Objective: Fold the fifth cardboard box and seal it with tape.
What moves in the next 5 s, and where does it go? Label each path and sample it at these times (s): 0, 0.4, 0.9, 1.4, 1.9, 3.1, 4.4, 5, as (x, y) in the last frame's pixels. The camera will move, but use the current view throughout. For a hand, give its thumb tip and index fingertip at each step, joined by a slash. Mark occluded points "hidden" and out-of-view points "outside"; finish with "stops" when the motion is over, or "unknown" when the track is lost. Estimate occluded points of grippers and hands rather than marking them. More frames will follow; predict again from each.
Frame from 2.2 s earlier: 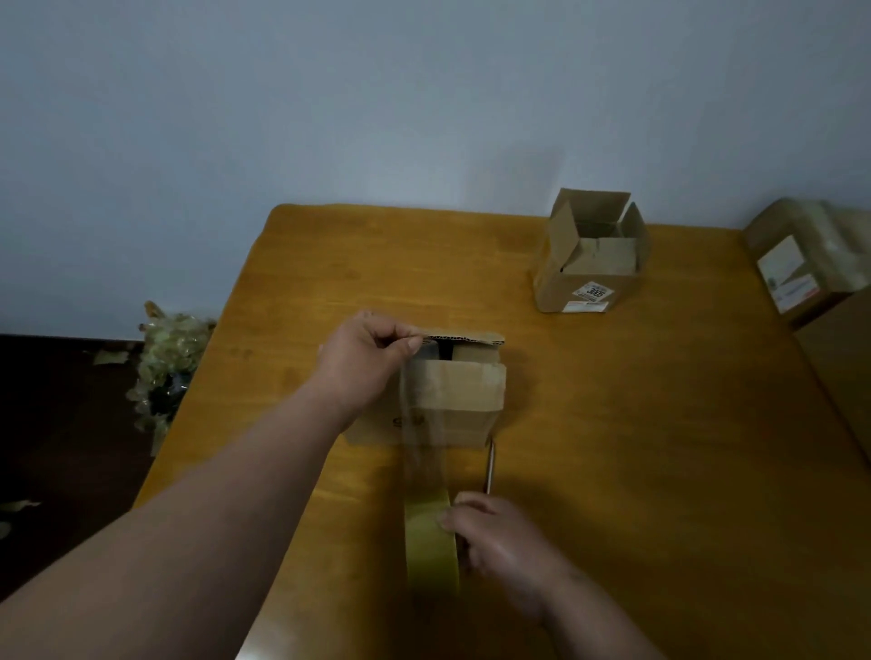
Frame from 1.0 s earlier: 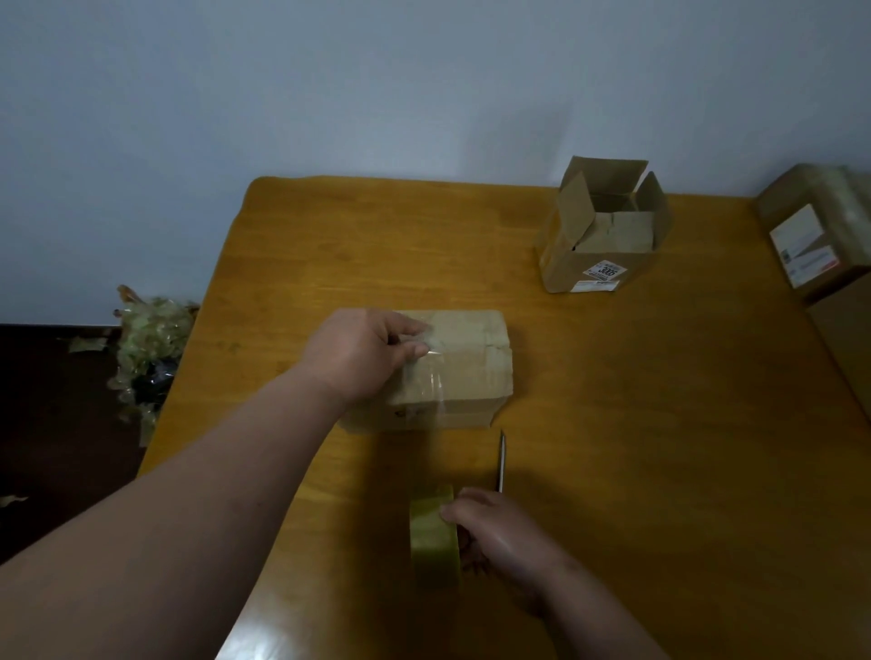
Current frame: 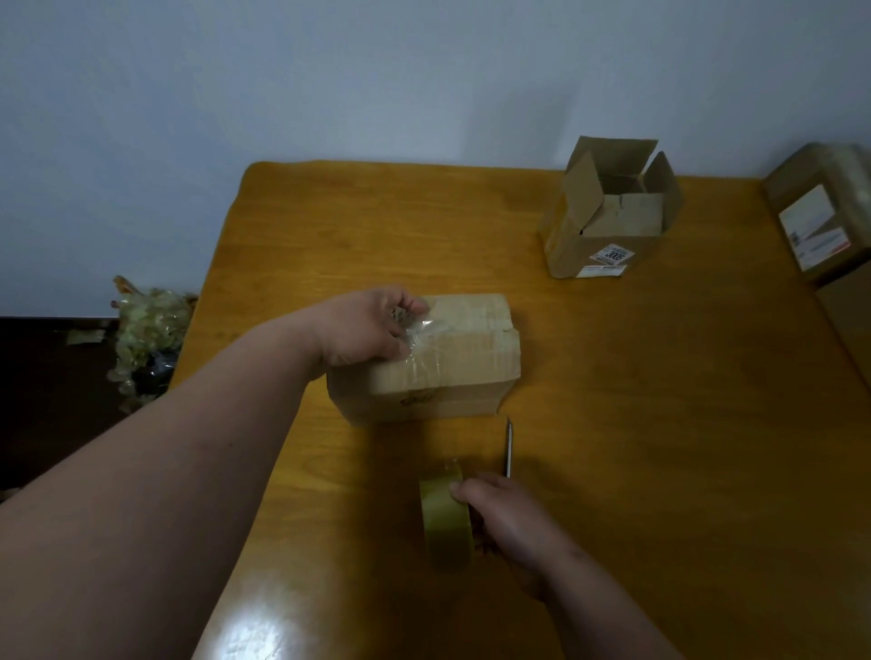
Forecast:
slim metal knife: (508, 457) (510, 459) (510, 460) (509, 458) (509, 459) (509, 462) (525, 437) (457, 423)
left hand: (408, 353)/(425, 319) (418, 315)/(413, 310) (395, 337)/(418, 317) (427, 353)/(443, 334) (412, 333)/(429, 332) (418, 354)/(410, 348) (431, 434)/(438, 438) (431, 426)/(440, 456)
right hand: (445, 478)/(453, 478) (452, 476)/(462, 469) (450, 478)/(461, 471) (454, 475)/(467, 470) (457, 479)/(472, 471) (456, 477)/(463, 471) (526, 449)/(528, 449) (466, 427)/(463, 427)

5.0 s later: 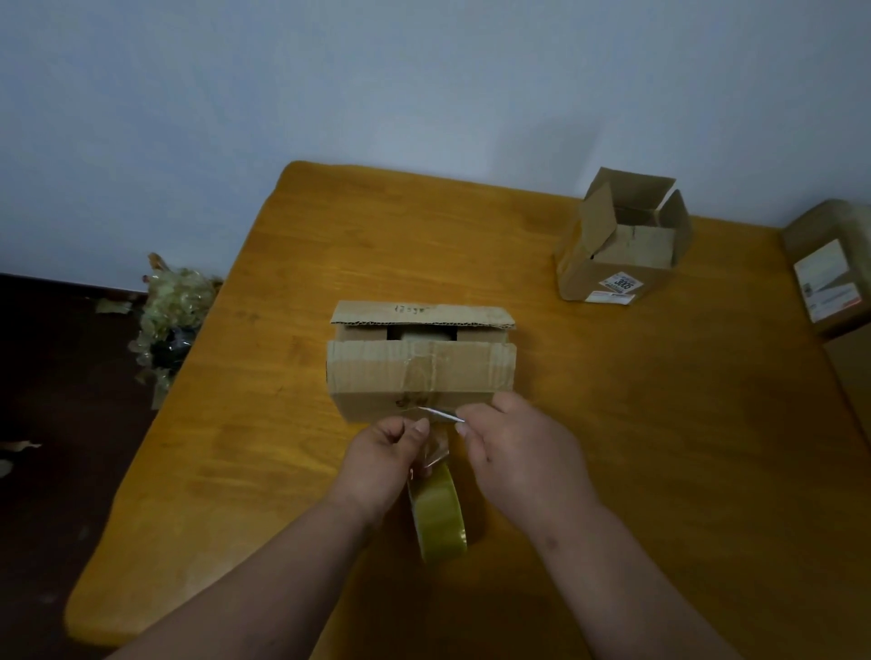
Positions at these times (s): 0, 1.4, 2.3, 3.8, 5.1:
rectangular cardboard box with handwriting: (422, 361) (422, 361) (422, 361) (439, 319) (440, 345)
roll of yellowish packing tape: (437, 512) (424, 518) (382, 505) (367, 475) (362, 481)
slim metal knife: (449, 416) (471, 519) stops
left hand: (425, 419)/(430, 448) (413, 431)/(420, 445) (360, 432)/(358, 423) (412, 363)/(399, 308) (323, 431)/(324, 434)
right hand: (457, 420)/(455, 421) (467, 453)/(467, 440) (359, 451)/(388, 434) (443, 371)/(444, 336) (347, 468)/(361, 455)

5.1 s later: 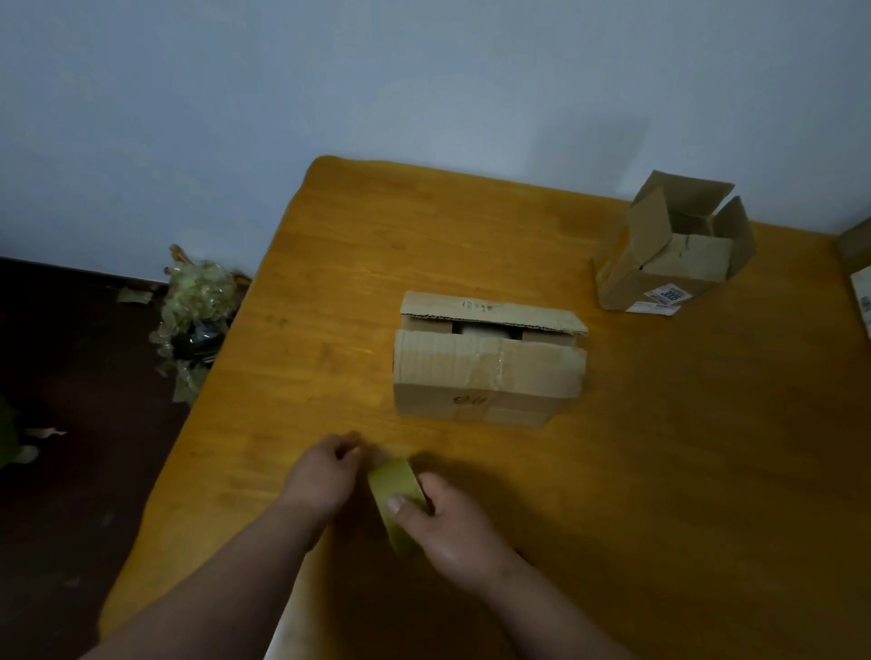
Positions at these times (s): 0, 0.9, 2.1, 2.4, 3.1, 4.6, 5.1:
roll of yellowish packing tape: (400, 504) (433, 501) (460, 343) (422, 265) (362, 265) (421, 274) (449, 277)
left hand: (355, 445)/(355, 446) (390, 448)/(396, 454) (355, 324)/(349, 325) (365, 319)/(360, 321) (395, 344)/(399, 352) (434, 343)/(429, 323) (439, 358)/(439, 311)
right hand: (385, 491)/(397, 473) (430, 482)/(429, 493) (444, 319)/(467, 336) (381, 226)/(417, 232) (306, 218)/(332, 218) (399, 209)/(399, 224) (436, 219)/(429, 221)

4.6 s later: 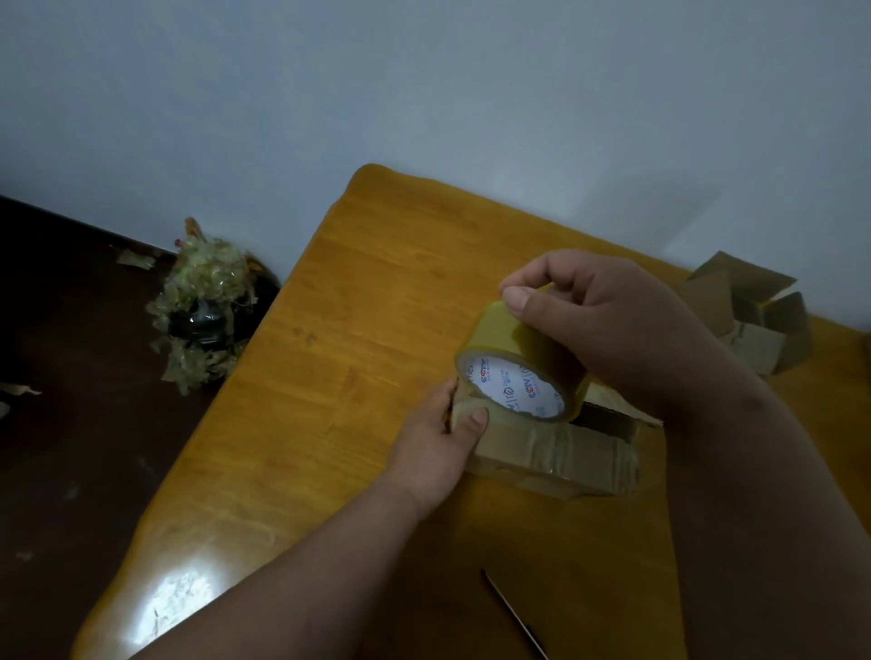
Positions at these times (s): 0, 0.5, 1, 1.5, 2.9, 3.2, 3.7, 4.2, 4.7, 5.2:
rectangular cardboard box with handwriting: (547, 435) (543, 437) (539, 432) (545, 423) (541, 428) (552, 432) (537, 422) (549, 431) (543, 494) (524, 489)
roll of yellowish packing tape: (523, 363) (548, 368) (569, 394) (681, 432) (663, 467) (661, 460) (658, 465) (686, 448) (611, 417) (710, 514)
left hand: (486, 404)/(478, 377) (487, 420)/(490, 367) (484, 424)/(492, 364) (493, 421)/(499, 359) (486, 373)/(492, 321) (610, 462)/(587, 375) (611, 504)/(654, 433) (630, 503)/(685, 377) (567, 491)/(540, 373) (524, 519)/(503, 384)
right hand: (506, 286)/(500, 299) (541, 300)/(530, 299) (556, 352)/(556, 340) (633, 388)/(657, 409) (638, 430)/(674, 461) (642, 432)/(665, 459) (640, 435)/(664, 463) (729, 456)/(701, 434) (630, 403)/(629, 415) (686, 461)/(698, 466)

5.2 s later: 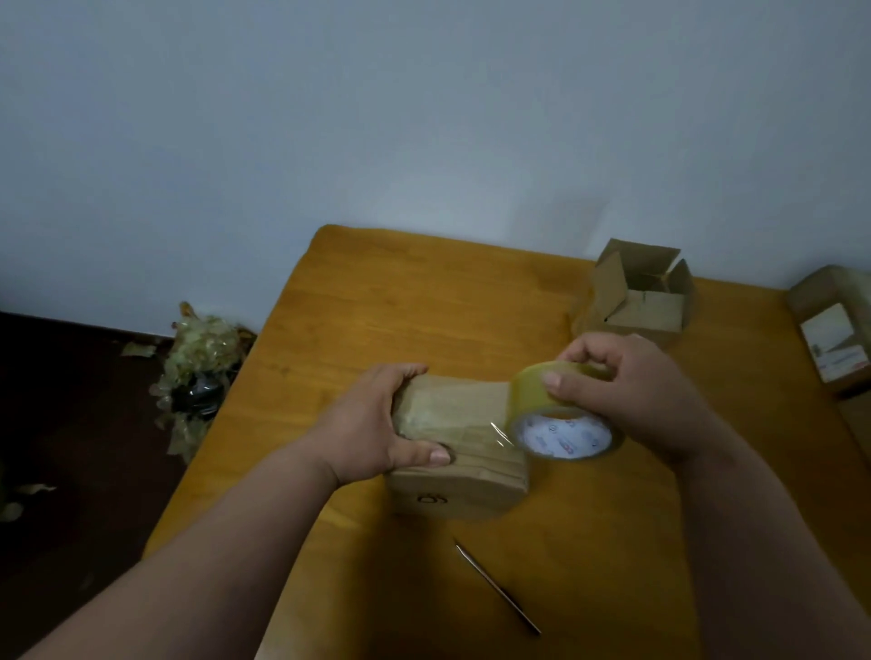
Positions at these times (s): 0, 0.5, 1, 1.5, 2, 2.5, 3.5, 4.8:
rectangular cardboard box with handwriting: (456, 444) (455, 451) (458, 452) (473, 456) (487, 441) (483, 483) (469, 460) (470, 458)
roll of yellowish packing tape: (565, 411) (595, 464) (565, 454) (570, 462) (582, 412) (455, 438) (561, 449) (589, 456)
left hand: (449, 460)/(427, 363) (446, 465)/(424, 362) (434, 401)/(413, 347) (533, 482)/(510, 383) (518, 489)/(539, 364) (442, 551)/(440, 421) (407, 514)/(404, 392) (536, 524)/(547, 425)
right hand: (538, 374)/(554, 379) (563, 423)/(565, 430) (543, 439)/(548, 425) (551, 439)/(565, 455) (608, 404)/(591, 390) (432, 421)/(466, 421) (561, 435)/(580, 441) (554, 427)/(547, 414)

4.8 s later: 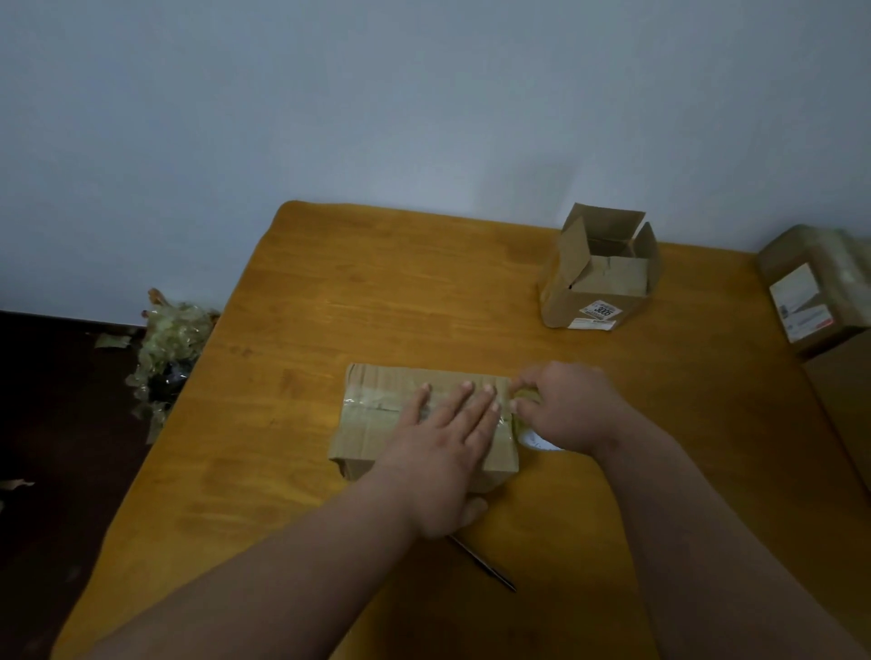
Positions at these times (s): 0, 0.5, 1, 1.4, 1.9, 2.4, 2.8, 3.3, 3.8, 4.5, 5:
rectangular cardboard box with handwriting: (425, 429) (401, 424) (428, 426) (376, 423) (372, 424) (378, 425) (377, 426) (421, 426) (396, 461) (404, 449) (404, 455)
roll of yellowish packing tape: (544, 422) (539, 424) (411, 356) (411, 371) (476, 384) (524, 411) (493, 417) (462, 369) (343, 428) (416, 416) (410, 423)
left hand: (491, 491)/(502, 392) (480, 489)/(490, 360) (429, 455)/(388, 337) (360, 479)/(326, 362) (349, 491)/(318, 363) (348, 492)/(325, 365) (370, 488)/(355, 348) (398, 481)/(359, 318) (361, 511)/(344, 400) (346, 427)/(335, 385) (350, 437)/(359, 362)
right hand: (508, 394)/(504, 382) (556, 402)/(534, 400) (421, 324)/(422, 345) (384, 329)/(432, 343) (433, 352)/(465, 358) (458, 383)/(510, 381) (444, 393)/(476, 394) (464, 334)/(479, 349) (316, 405)/(370, 413) (368, 398)/(414, 398) (387, 390)/(411, 402)

